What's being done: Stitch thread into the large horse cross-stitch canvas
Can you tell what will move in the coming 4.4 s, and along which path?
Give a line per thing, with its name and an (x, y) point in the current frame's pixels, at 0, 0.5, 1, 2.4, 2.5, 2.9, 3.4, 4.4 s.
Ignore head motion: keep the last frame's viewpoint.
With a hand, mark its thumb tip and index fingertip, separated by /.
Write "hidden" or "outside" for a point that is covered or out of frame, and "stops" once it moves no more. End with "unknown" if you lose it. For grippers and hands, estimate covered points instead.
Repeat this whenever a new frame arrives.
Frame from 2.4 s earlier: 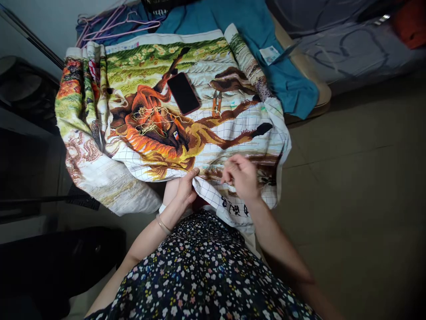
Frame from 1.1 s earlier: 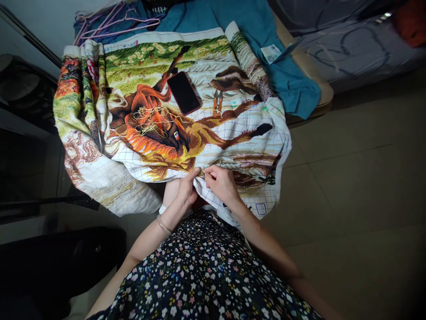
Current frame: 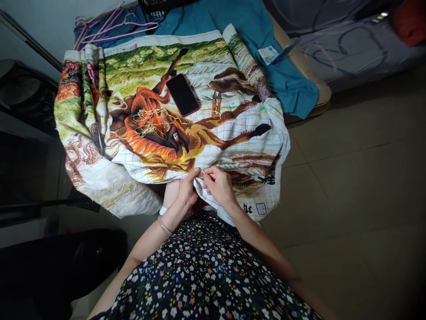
needle with yellow thread: (203, 172) (200, 174) (200, 174) (200, 174) (200, 174) (200, 174) (202, 167) (224, 160)
right hand: (204, 175)/(201, 175) (203, 175)/(201, 177) (201, 174)/(200, 176) (203, 174)/(199, 176) (203, 175)/(199, 175) (202, 174)/(199, 175) (202, 167)/(200, 164) (230, 158)/(227, 157)

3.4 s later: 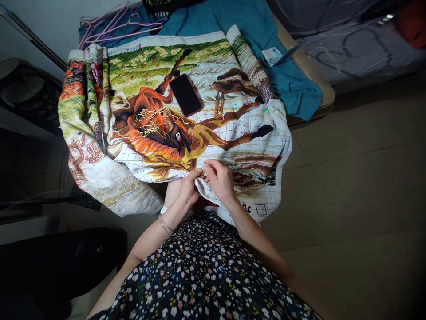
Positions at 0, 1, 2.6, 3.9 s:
needle with yellow thread: (204, 167) (227, 160) (204, 172) (305, 125)
right hand: (204, 167)/(202, 164) (233, 159)/(230, 157) (205, 175)/(203, 178) (311, 135)/(305, 146)

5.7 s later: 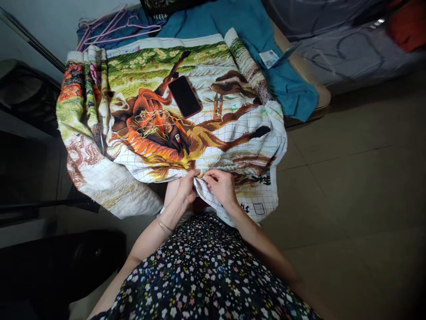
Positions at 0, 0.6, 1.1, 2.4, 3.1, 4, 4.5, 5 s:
needle with yellow thread: (203, 174) (204, 168) (235, 163) (203, 175) (202, 175) (316, 138) (206, 174) (206, 174)
right hand: (205, 175)/(203, 178) (205, 164)/(205, 167) (241, 155)/(241, 161) (206, 177)/(204, 179) (204, 176)/(202, 179) (310, 135)/(302, 146) (212, 174)/(205, 175) (209, 175)/(204, 177)

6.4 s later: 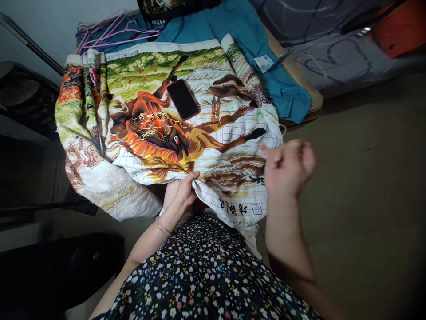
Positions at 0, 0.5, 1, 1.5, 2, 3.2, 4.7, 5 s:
needle with yellow thread: (283, 138) (206, 174) (206, 175) (205, 176) (205, 175) (203, 175) (228, 164) (208, 173)
right hand: (288, 143)/(284, 153) (210, 176)/(204, 175) (209, 176)/(204, 178) (206, 178)/(203, 179) (205, 179)/(202, 179) (204, 176)/(201, 176) (228, 164)/(228, 166) (211, 176)/(205, 175)

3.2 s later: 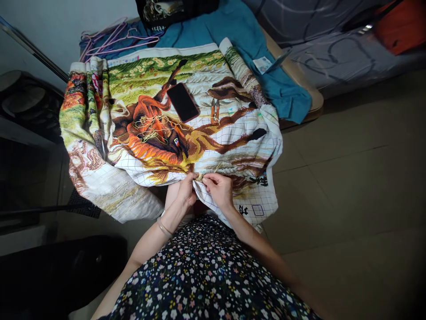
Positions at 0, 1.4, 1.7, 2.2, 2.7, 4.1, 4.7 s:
needle with yellow thread: (203, 177) (228, 165) (208, 175) (208, 174) (207, 175) (240, 163) (208, 175)
right hand: (204, 178)/(201, 178) (227, 165)/(227, 167) (211, 178)/(205, 177) (211, 178)/(204, 178) (207, 179)/(206, 181) (246, 158)/(247, 163) (212, 177)/(205, 177)

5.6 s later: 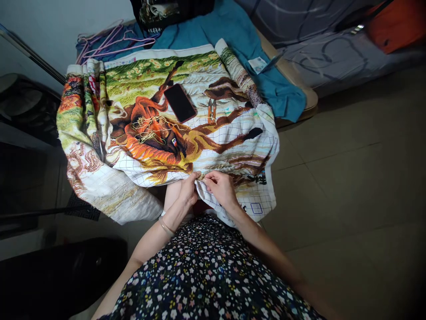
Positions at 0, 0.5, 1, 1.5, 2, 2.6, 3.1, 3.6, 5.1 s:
needle with yellow thread: (203, 178) (204, 169) (230, 162) (207, 175) (205, 175) (203, 178) (217, 162) (210, 176) (204, 175)
right hand: (204, 178)/(203, 181) (206, 167)/(206, 169) (229, 163)/(230, 167) (210, 177)/(204, 176) (208, 177)/(204, 178) (205, 178)/(204, 180) (232, 151)/(231, 155) (213, 176)/(210, 177) (205, 175)/(206, 174)

